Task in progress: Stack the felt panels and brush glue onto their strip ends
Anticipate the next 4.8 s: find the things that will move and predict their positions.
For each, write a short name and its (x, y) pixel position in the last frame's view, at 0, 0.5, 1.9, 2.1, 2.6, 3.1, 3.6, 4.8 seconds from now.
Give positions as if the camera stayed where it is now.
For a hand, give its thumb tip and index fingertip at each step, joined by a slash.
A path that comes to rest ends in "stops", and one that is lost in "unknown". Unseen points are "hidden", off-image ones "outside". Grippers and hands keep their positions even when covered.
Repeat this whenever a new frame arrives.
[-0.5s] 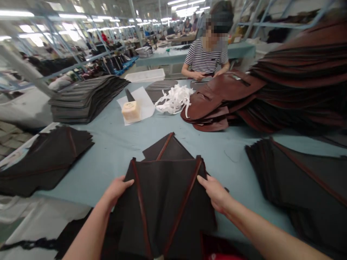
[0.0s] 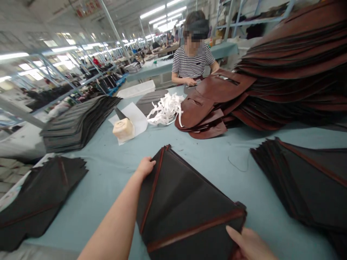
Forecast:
black felt panels with brown strips: (187, 209) (188, 205) (160, 214) (160, 214) (160, 214) (160, 214) (160, 214) hidden
left hand: (156, 161)/(156, 163) (159, 155)/(156, 157) outside outside outside outside outside unknown
right hand: (220, 224)/(220, 233) (228, 214)/(226, 225) unknown

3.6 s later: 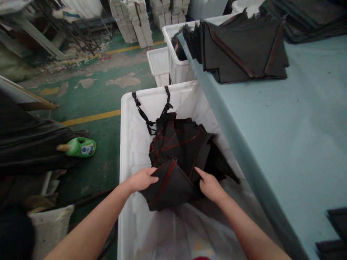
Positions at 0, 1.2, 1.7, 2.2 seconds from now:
black felt panels with brown strips: (171, 186) hidden (138, 239) (133, 231)

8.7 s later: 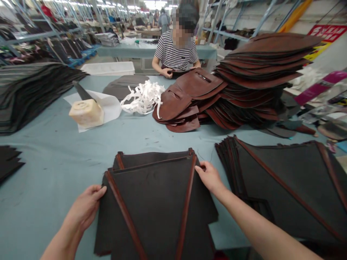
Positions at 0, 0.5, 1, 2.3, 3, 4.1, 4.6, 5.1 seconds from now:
black felt panels with brown strips: (155, 213) (165, 210) (169, 211) (172, 190) (132, 202) stops
left hand: (111, 186)/(105, 190) (113, 189)/(114, 185) (117, 187)/(117, 183) (120, 170)/(114, 171) outside outside outside outside

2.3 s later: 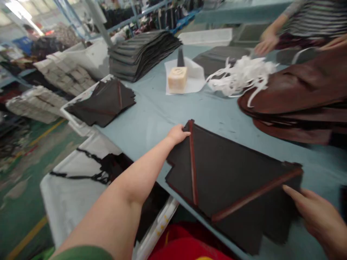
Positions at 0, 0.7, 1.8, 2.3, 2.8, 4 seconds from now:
black felt panels with brown strips: (230, 181) (186, 163) stops
black felt panels with brown strips: hidden (130, 195) (136, 184) (134, 180) (104, 190) (72, 220)
left hand: (189, 134)/(185, 132) (128, 197)/(124, 190) (117, 182)/(120, 181) (133, 192)/(135, 191) (116, 199)/(104, 190) (61, 231)/(68, 221)

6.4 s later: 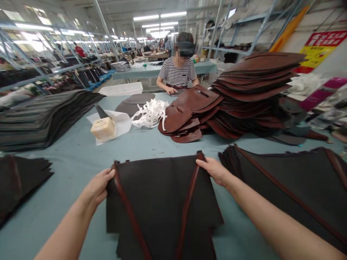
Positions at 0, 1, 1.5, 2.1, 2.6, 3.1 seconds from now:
black felt panels with brown strips: (160, 206) (131, 188) stops
left hand: (117, 174)/(117, 173) outside unknown

